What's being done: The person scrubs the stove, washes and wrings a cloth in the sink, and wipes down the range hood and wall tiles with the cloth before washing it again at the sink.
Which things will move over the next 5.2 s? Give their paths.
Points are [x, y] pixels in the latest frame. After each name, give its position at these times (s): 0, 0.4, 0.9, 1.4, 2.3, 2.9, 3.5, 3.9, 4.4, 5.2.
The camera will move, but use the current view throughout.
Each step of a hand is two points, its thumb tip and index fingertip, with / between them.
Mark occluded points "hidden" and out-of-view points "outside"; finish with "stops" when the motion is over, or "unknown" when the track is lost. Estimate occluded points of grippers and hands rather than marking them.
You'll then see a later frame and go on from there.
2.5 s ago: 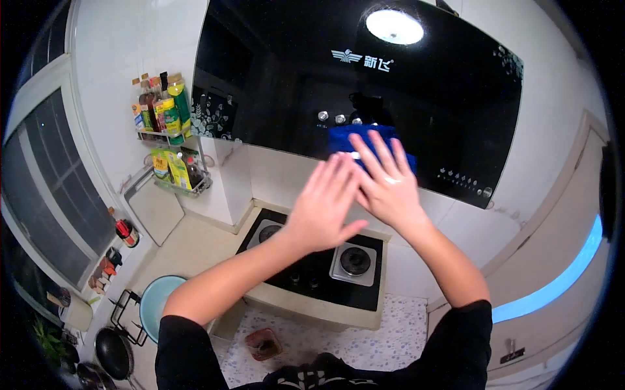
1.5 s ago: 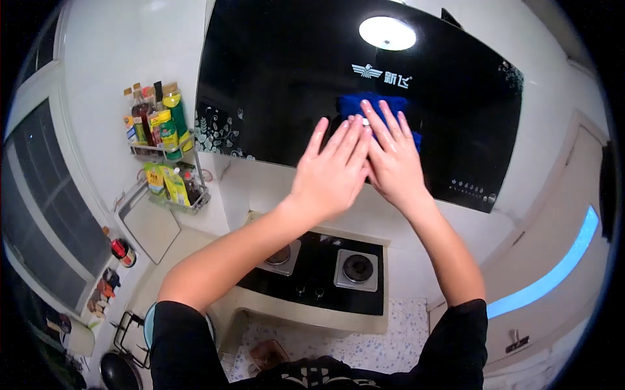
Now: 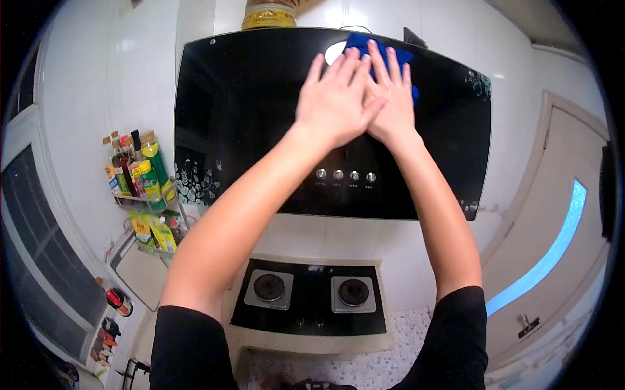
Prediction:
blue cleaning cloth: [381, 66] [262, 67] [386, 66] [323, 34] [183, 136] [204, 112] [222, 179] [273, 167] [358, 163] [483, 139]
left hand: [382, 98]/[362, 57] [256, 98]/[238, 68] [410, 112]/[376, 59] [338, 63]/[301, 21] [194, 175]/[166, 143] [216, 150]/[189, 113] [236, 230]/[207, 187] [299, 229]/[266, 179] [378, 228]/[352, 174] [355, 234]/[343, 187]
right hand: [352, 90]/[357, 54] [236, 102]/[234, 66] [367, 92]/[367, 55] [298, 58]/[299, 24] [174, 169]/[166, 140] [198, 143]/[187, 109] [211, 208]/[207, 179] [264, 202]/[261, 173] [345, 191]/[343, 163] [478, 137]/[491, 126]

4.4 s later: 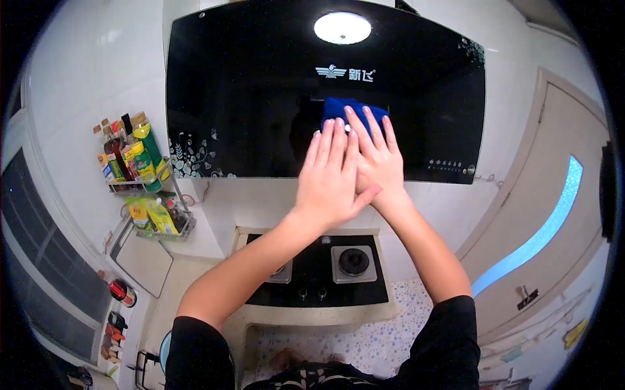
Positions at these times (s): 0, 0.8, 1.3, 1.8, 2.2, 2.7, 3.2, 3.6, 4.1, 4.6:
blue cleaning cloth: [355, 122] [479, 104] [382, 37] [423, 34] [449, 55] [240, 84] [466, 136] [361, 172] [180, 169] [283, 160]
left hand: [379, 187]/[349, 133] [356, 194]/[341, 147] [351, 191]/[334, 144] [349, 190]/[335, 145] [348, 189]/[337, 144] [312, 229]/[300, 189] [324, 255]/[317, 224] [303, 273]/[293, 247] [242, 298]/[230, 277] [281, 297]/[273, 275]
right hand: [343, 151]/[340, 123] [474, 101]/[486, 92] [328, 45]/[328, 19] [382, 35]/[389, 6] [416, 42]/[423, 18] [214, 128]/[194, 102] [442, 126]/[452, 103] [332, 197]/[324, 174] [174, 191]/[159, 180] [275, 184]/[250, 172]

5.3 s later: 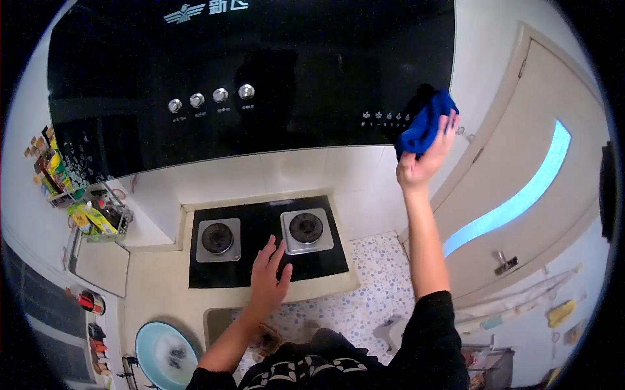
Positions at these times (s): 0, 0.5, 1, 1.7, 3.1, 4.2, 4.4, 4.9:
blue cleaning cloth: [428, 124] [435, 143] [336, 231] [382, 246] [370, 237] [365, 244] [367, 237] [356, 237]
left hand: [290, 267]/[283, 244] [299, 262]/[292, 243] [293, 249]/[293, 229] [358, 228]/[363, 225] [349, 221]/[352, 219] [359, 247]/[333, 232] [369, 247]/[354, 227] [354, 230]/[349, 229]
right hand: [410, 143]/[444, 113] [459, 141]/[442, 119] [377, 211]/[338, 203] [406, 226]/[381, 223] [385, 216]/[375, 214] [373, 231]/[364, 224] [375, 230]/[368, 223] [364, 209]/[359, 213]

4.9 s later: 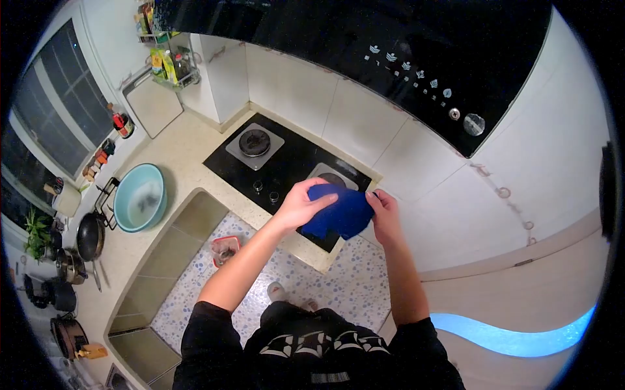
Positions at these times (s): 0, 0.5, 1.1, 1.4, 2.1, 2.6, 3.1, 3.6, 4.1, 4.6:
blue cleaning cloth: [338, 211] [348, 212] [432, 97] [427, 95] [420, 79] [381, 54] [396, 64] [346, 40] [384, 64] [332, 43]
left hand: [335, 197]/[334, 194] [322, 176]/[317, 161] [274, 209]/[269, 201] [275, 214]/[268, 205] [276, 206]/[261, 196] [275, 207]/[262, 196] [276, 208]/[262, 197] [276, 209]/[262, 197] [274, 208]/[260, 197] [262, 203]/[245, 192]
right hand: [370, 195]/[364, 196] [326, 206]/[329, 187] [426, 87]/[444, 81] [415, 101]/[424, 81] [414, 95]/[411, 74] [379, 65]/[368, 48] [395, 75]/[384, 57] [346, 50]/[335, 35] [385, 77]/[374, 58] [333, 54]/[320, 38]

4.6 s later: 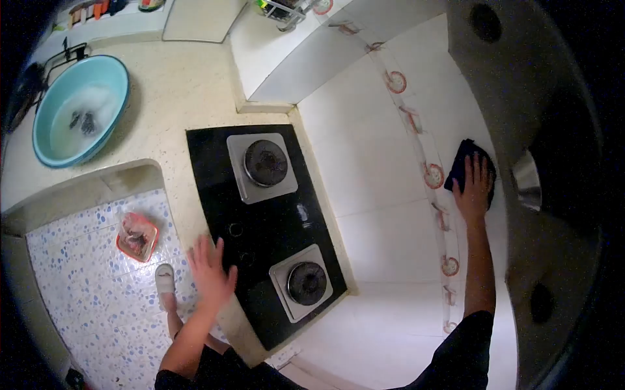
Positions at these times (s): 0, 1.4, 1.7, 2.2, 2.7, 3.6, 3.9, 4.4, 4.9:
blue cleaning cloth: [472, 173] [407, 48] [373, 95] [410, 54] [421, 99] [444, 101] [382, 131] [390, 76] [375, 125]
left hand: [231, 268]/[219, 240] [179, 131]/[171, 109] [178, 131]/[171, 108] unknown
right hand: [458, 178]/[469, 155] [390, 50]/[405, 32] [358, 108]/[362, 83] [395, 55]/[406, 38] [408, 111]/[409, 86] [429, 103]/[438, 83] [370, 145]/[369, 121] [376, 81]/[383, 62] [365, 138]/[364, 114]

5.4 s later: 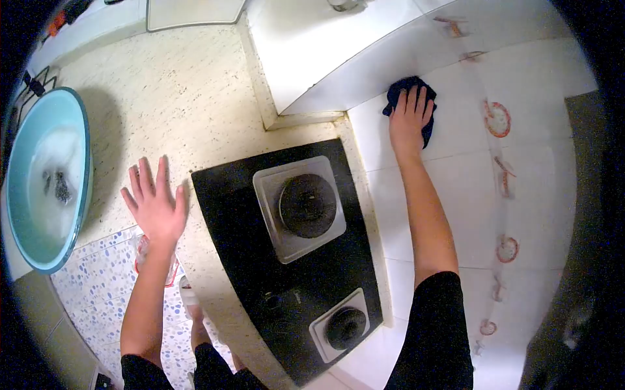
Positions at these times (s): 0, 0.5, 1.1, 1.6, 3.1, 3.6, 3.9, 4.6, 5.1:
blue cleaning cloth: [410, 109] [380, 121] [363, 132] [358, 132] [375, 185] [515, 162] [442, 184] [496, 220] [441, 235]
right hand: [395, 108]/[405, 89] [369, 125]/[372, 105] [353, 136]/[348, 125] [350, 137]/[346, 124] [364, 193]/[364, 175] [504, 158]/[514, 138] [423, 194]/[435, 168] [477, 220]/[496, 201] [429, 244]/[433, 224]

